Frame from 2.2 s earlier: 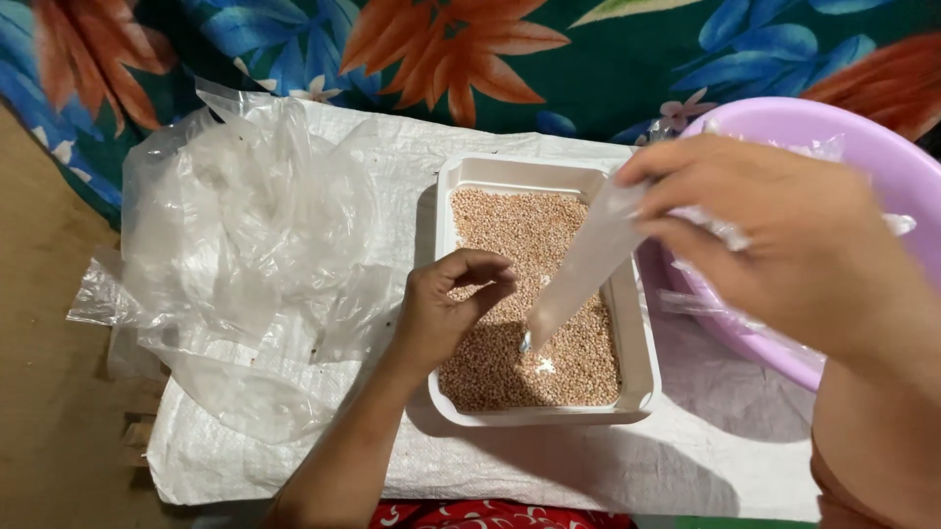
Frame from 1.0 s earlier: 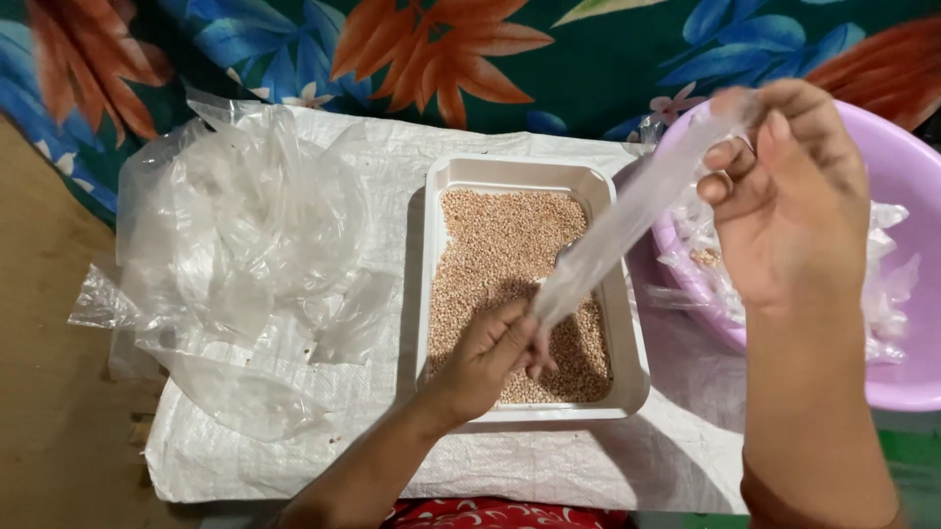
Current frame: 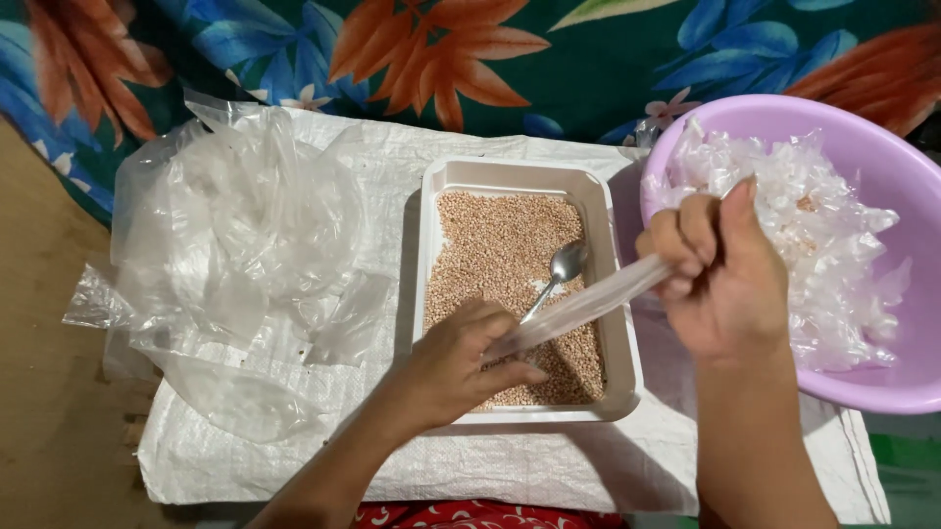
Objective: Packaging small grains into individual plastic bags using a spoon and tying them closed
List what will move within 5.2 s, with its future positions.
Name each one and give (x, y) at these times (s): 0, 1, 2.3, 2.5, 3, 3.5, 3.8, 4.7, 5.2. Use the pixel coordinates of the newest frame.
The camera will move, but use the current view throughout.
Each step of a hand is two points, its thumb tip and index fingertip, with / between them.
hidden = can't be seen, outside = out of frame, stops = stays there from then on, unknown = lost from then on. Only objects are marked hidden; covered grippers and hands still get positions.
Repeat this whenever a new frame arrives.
small clear plastic grain bag: (576, 309) (520, 295) (520, 317) (518, 332) (741, 292) (745, 250) hidden hidden hidden
metal spoon: (551, 285) (551, 285) (551, 285) (551, 285) (551, 285) (551, 285) (551, 285) (558, 274) (552, 317)
left hand: (532, 363)/(527, 356) (520, 307)/(512, 291) (512, 332)/(516, 341) (512, 333)/(513, 345) (537, 368)/(529, 339) (540, 371)/(530, 353) (540, 373)/(529, 355) (531, 375)/(524, 359) (366, 309)/(359, 302)
right hand: (744, 185)/(708, 259) (585, 326)/(585, 328) (520, 345)/(521, 335) (531, 350)/(533, 345) (757, 296)/(779, 300) (699, 280)/(683, 256) (736, 252)/(737, 234) (538, 334)/(528, 323) (550, 340)/(549, 337)

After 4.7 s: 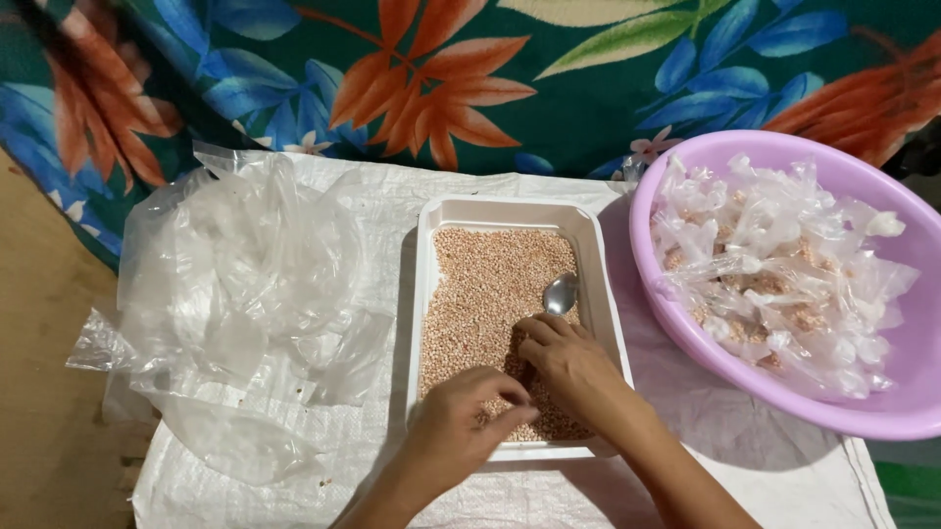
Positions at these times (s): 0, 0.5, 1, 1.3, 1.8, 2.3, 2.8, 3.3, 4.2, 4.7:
small clear plastic grain bag: (351, 360) (355, 344) (376, 288) (477, 290) (493, 288) (465, 288) (498, 291) (449, 320) (404, 346) (447, 346)
metal spoon: (553, 309) (547, 353) (546, 361) (573, 360) (569, 324) (602, 315) (569, 343) (579, 414) (606, 350) (577, 343)
left hand: (527, 413)/(520, 397) (364, 348)/(358, 341) (366, 285)/(351, 286) (428, 266)/(422, 290) (436, 290)/(430, 304) (302, 303)/(345, 272) (459, 326)/(438, 290) (404, 268)/(432, 260) (408, 325)/(410, 324) (480, 334)/(469, 311)
right hand: (535, 369)/(525, 358) (546, 377)/(544, 374) (548, 376)/(546, 367) (564, 376)/(550, 348) (573, 306)/(566, 279) (597, 291)/(596, 311) (553, 338)/(565, 349) (534, 415)/(524, 414) (624, 339)/(619, 312) (564, 363)/(572, 332)

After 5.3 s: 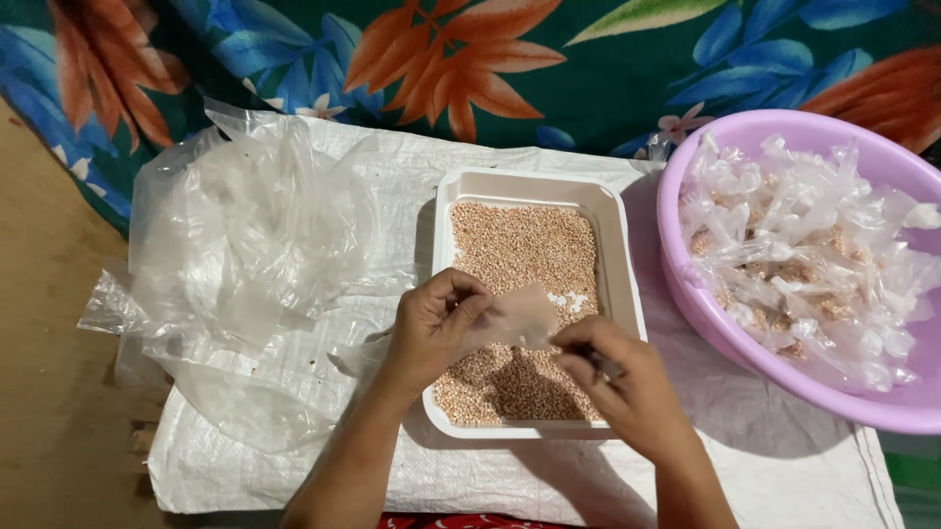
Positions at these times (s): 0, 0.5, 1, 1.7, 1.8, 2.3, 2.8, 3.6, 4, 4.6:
small clear plastic grain bag: (470, 326) (465, 330) (462, 331) (462, 329) (461, 330) (451, 315) (463, 324) (470, 324) stops
metal spoon: (573, 350) (629, 333) (606, 360) (669, 308) (657, 330) (641, 355) (642, 294) (665, 312) (647, 326) (670, 312)
left hand: (490, 305)/(490, 300) (489, 315)/(495, 315) (488, 313)/(498, 308) (492, 318)/(499, 303) (493, 317)/(500, 304) (462, 291)/(475, 283) (484, 307)/(495, 298) (485, 301)/(505, 307) stops
right hand: (554, 360)/(556, 353) (669, 337)/(651, 319) (656, 336)/(648, 333) (735, 309)/(728, 302) (713, 320)/(703, 314) (701, 333)/(696, 328) (706, 310)/(701, 298) (744, 297)/(740, 291) (682, 312)/(672, 303) (752, 292)/(747, 285)

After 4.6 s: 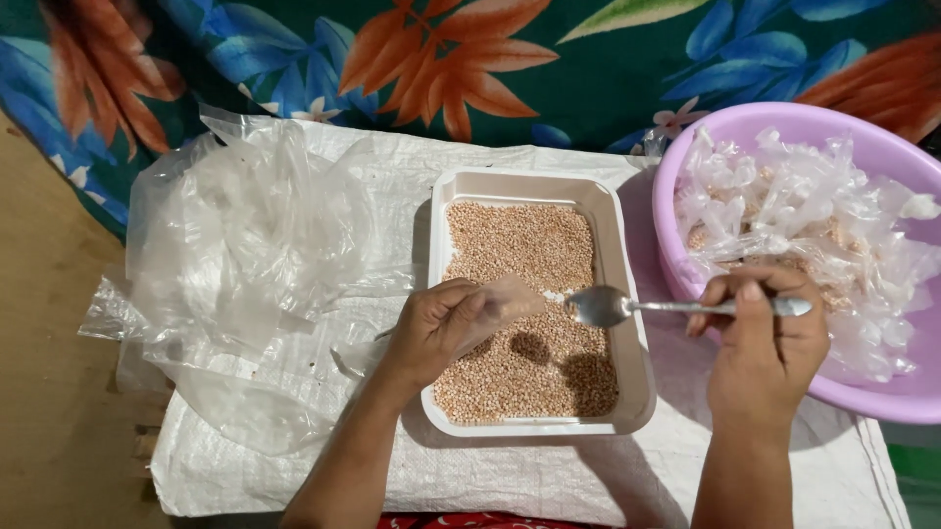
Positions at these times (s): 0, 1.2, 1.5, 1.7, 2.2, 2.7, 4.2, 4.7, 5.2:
small clear plastic grain bag: (470, 323) (470, 321) (474, 325) (473, 323) (473, 323) (476, 319) (732, 158) (670, 204) (528, 306)
metal spoon: (665, 307) (624, 297) (640, 343) (631, 358) (612, 292) (570, 285) stops
left hand: (483, 300)/(504, 305) (485, 301)/(504, 303) (488, 303)/(507, 306) (486, 302)/(505, 307) (485, 302)/(504, 307) (485, 304)/(502, 314) (493, 304)/(505, 293) (496, 312)/(505, 291) (489, 318)/(503, 293)
right hand: (746, 286)/(741, 279) (703, 289)/(692, 280) (677, 318)/(667, 309) (686, 322)/(677, 316) (652, 320)/(634, 307) (537, 297)/(532, 301) (785, 132)/(769, 142) (784, 186)/(739, 119) (613, 239)/(606, 230)

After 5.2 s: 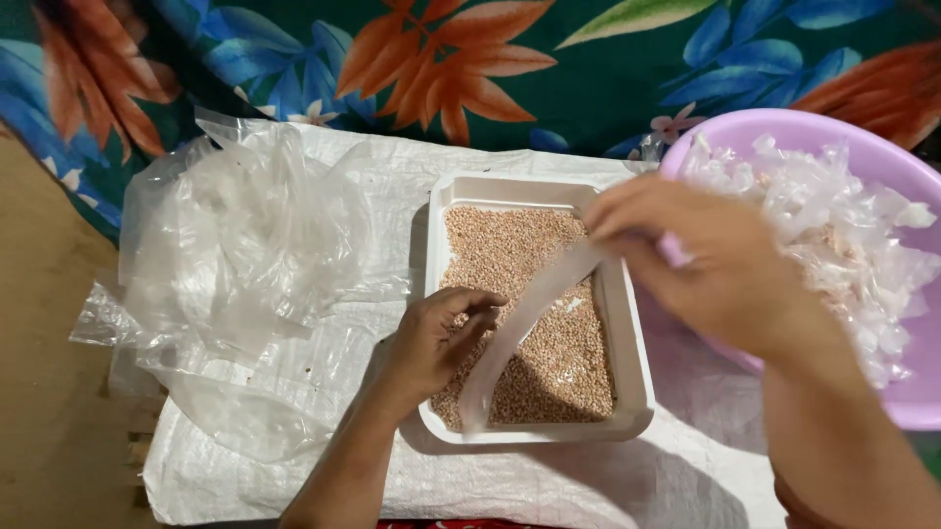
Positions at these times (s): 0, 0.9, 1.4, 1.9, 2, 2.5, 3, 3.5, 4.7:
small clear plastic grain bag: (522, 316) (494, 344) (544, 323) (612, 322) (625, 323) (615, 330) (608, 261) (585, 330) (547, 317)
left hand: (484, 326)/(498, 300) (484, 324)/(499, 300) (580, 339)/(598, 359) (577, 357)/(585, 384) (574, 370)/(578, 401) (517, 364)/(528, 416) (533, 358)/(540, 381) (525, 381)/(526, 410) (549, 326)/(539, 310)
right hand: (607, 250)/(600, 240) (569, 286)/(557, 281) (581, 254)/(580, 266) (743, 179)/(726, 193) (772, 171)/(759, 194) (801, 172)/(785, 190) (531, 361)/(515, 285) (661, 230)/(638, 274) (634, 297)/(624, 262)

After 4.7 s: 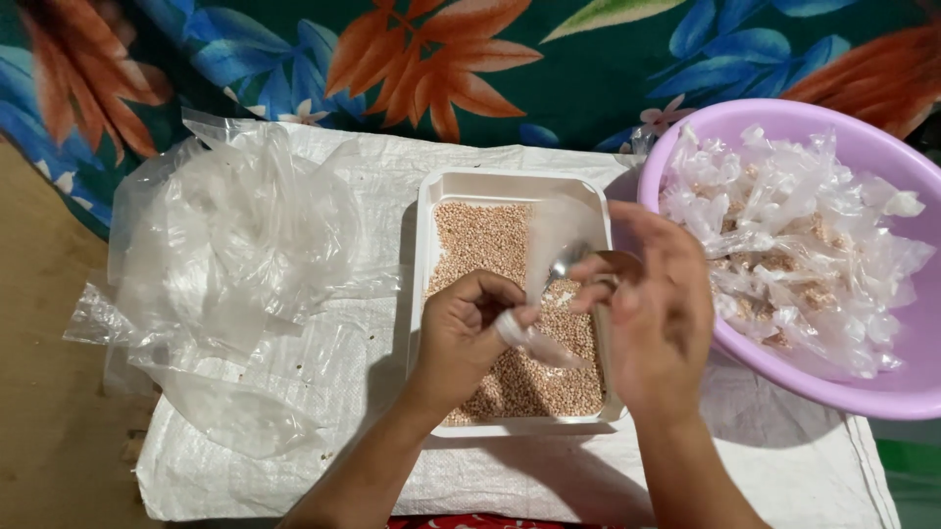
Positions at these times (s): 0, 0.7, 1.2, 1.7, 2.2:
small clear plastic grain bag: (532, 309) (514, 300) (530, 307) (533, 313) (781, 232)
left hand: (534, 318)/(525, 302) (524, 324)/(525, 316) (524, 331)/(518, 303) (538, 360)/(509, 279) (487, 364)/(477, 296)
right hand: (613, 287)/(604, 253) (542, 326)/(542, 317) (547, 320)/(557, 315) (542, 338)/(544, 340) (804, 257)/(835, 241)

